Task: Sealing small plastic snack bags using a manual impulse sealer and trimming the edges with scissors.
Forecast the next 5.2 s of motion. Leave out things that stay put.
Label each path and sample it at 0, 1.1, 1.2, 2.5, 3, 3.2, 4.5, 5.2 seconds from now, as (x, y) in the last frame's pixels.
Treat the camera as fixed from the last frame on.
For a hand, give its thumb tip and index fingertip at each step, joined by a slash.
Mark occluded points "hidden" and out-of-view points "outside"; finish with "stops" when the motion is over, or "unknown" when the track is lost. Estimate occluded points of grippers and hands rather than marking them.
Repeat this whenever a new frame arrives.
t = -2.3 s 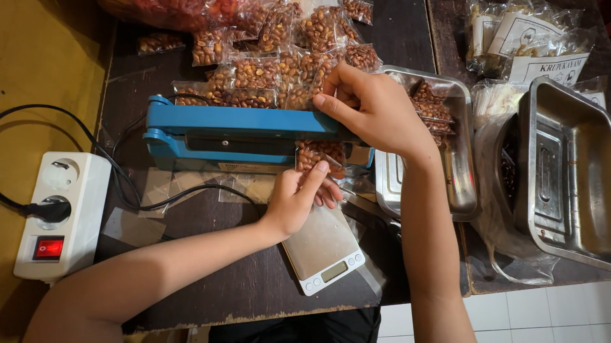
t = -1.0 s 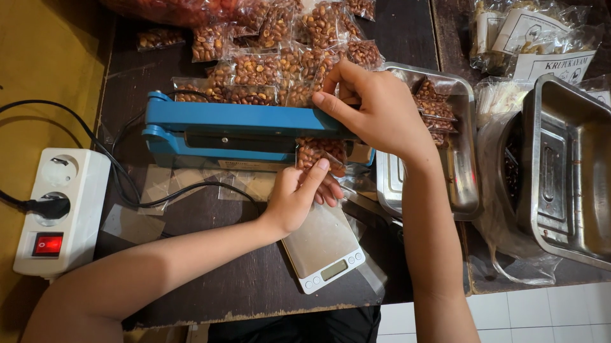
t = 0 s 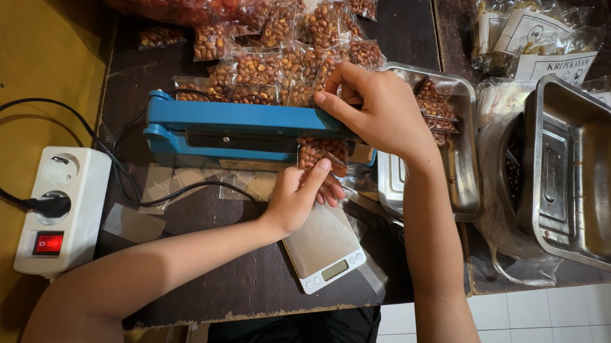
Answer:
blue impulse sealer with hinged arm: (261, 122) (260, 122) (262, 121) (281, 106) stops
small clear bag of peanuts: (323, 152) (322, 152) (322, 152) (345, 200) (357, 178) (352, 184) (338, 203) (341, 211)
scissors with black and green handles: (384, 218) (384, 218) (384, 218) (384, 218) (384, 218) (384, 218) (433, 256) (410, 253)
left hand: (326, 162)/(339, 197) (327, 163)/(338, 196) (327, 163)/(338, 196) (362, 211)/(346, 220) (343, 190)/(360, 183) (351, 193)/(350, 211) (352, 201)/(351, 180) (358, 219)/(362, 194)
right hand: (319, 95)/(332, 100) (323, 87)/(333, 92) (329, 76)/(340, 83) (345, 188)/(347, 190) (391, 171)/(392, 175) (400, 187)/(403, 188) (432, 285)/(422, 265) (438, 304)/(415, 272)

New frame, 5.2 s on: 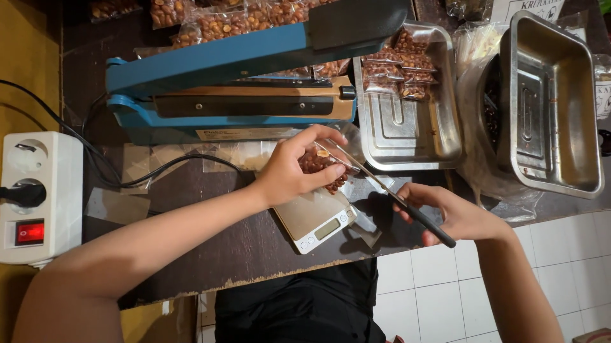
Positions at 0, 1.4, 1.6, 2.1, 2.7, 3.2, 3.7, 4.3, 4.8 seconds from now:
scissors with black and green handles: (393, 195) (388, 190) (388, 190) (388, 188) (387, 189) (384, 182) (376, 180) stops
left hand: (341, 170)/(343, 146) (344, 177)/(345, 139) (345, 178)/(347, 139) (342, 174)/(348, 139) (341, 176)/(346, 144) (343, 168)/(344, 140) (347, 172)/(336, 149) (339, 156)/(340, 124) (338, 150)/(345, 153)
right hand: (423, 240)/(402, 218) (397, 221)/(400, 211) (396, 221)/(399, 211) (391, 218)/(400, 210) (389, 217)/(399, 208) (392, 201)/(394, 180) (357, 171)/(353, 156) (370, 79)/(386, 40) (399, 90)/(386, 73)

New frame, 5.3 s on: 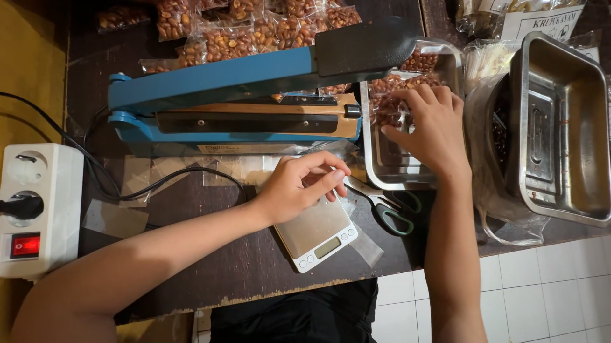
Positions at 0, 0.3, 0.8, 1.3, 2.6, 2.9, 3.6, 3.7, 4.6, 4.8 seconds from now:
blue impulse sealer with hinged arm: (258, 81) (258, 81) (258, 81) (258, 81) (258, 81) (258, 81) (249, 85) (240, 84) (226, 102) (226, 103)
small clear bag of peanuts: (390, 109) (389, 107) (387, 106) (386, 104) (342, 155) (352, 161) (311, 131) (309, 130) (294, 130) (295, 130)
left hand: (341, 173)/(349, 175) (341, 174)/(350, 177) (339, 177)/(347, 178) (342, 173)/(350, 175) (337, 170)/(330, 162) (343, 175)/(341, 175) (315, 149)/(323, 179) (310, 147)/(317, 169) (298, 144)/(312, 173) (300, 144)/(315, 172)
right hand: (385, 132)/(396, 99) (361, 110)/(349, 103) (353, 73)/(336, 39) (393, 119)/(389, 81) (364, 157)/(360, 128) (381, 126)/(399, 99) (399, 25)/(395, 18) outside (314, 58)/(307, 71) (312, 55)/(307, 62)

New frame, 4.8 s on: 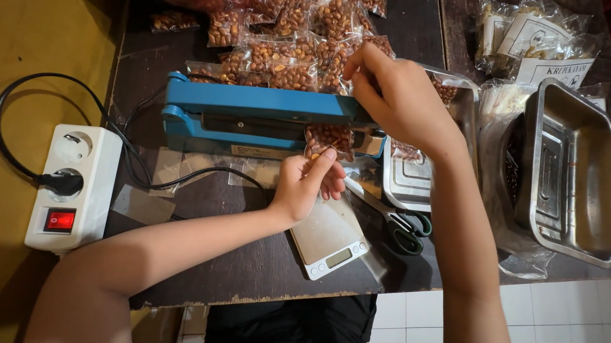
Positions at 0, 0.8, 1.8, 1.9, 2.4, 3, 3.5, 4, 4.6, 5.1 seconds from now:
right hand: (358, 75)/(352, 81) (349, 77)/(353, 77) (353, 87)/(354, 81) stops

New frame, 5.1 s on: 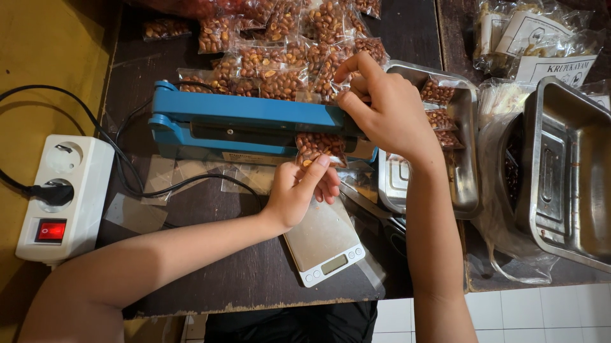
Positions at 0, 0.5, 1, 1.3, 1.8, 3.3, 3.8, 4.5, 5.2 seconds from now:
blue impulse sealer with hinged arm: (264, 116) (264, 117) (267, 112) (285, 101) stops
small clear bag of peanuts: (321, 149) (321, 148) (321, 147) (328, 145) (352, 188) (348, 196) (339, 200) (346, 211) (345, 212)
scissors with black and green handles: (384, 217) (384, 217) (384, 217) (384, 217) (384, 217) (399, 230) (429, 244) (406, 241) (407, 238)
left hand: (326, 159)/(336, 187) (324, 159)/(338, 182) (325, 167)/(335, 191) (334, 170)/(340, 183) (356, 210)/(344, 217) (362, 204)/(370, 178) (351, 202)/(358, 168) (356, 219)/(371, 190) (358, 222)/(373, 188)
right hand: (344, 93)/(343, 86) (345, 94)/(343, 86) (368, 75)/(364, 74) (448, 74)/(451, 56) (372, 181)/(373, 162) (408, 247)/(410, 226) (445, 266)/(445, 244) (442, 300)/(402, 237) (427, 285)/(403, 237)

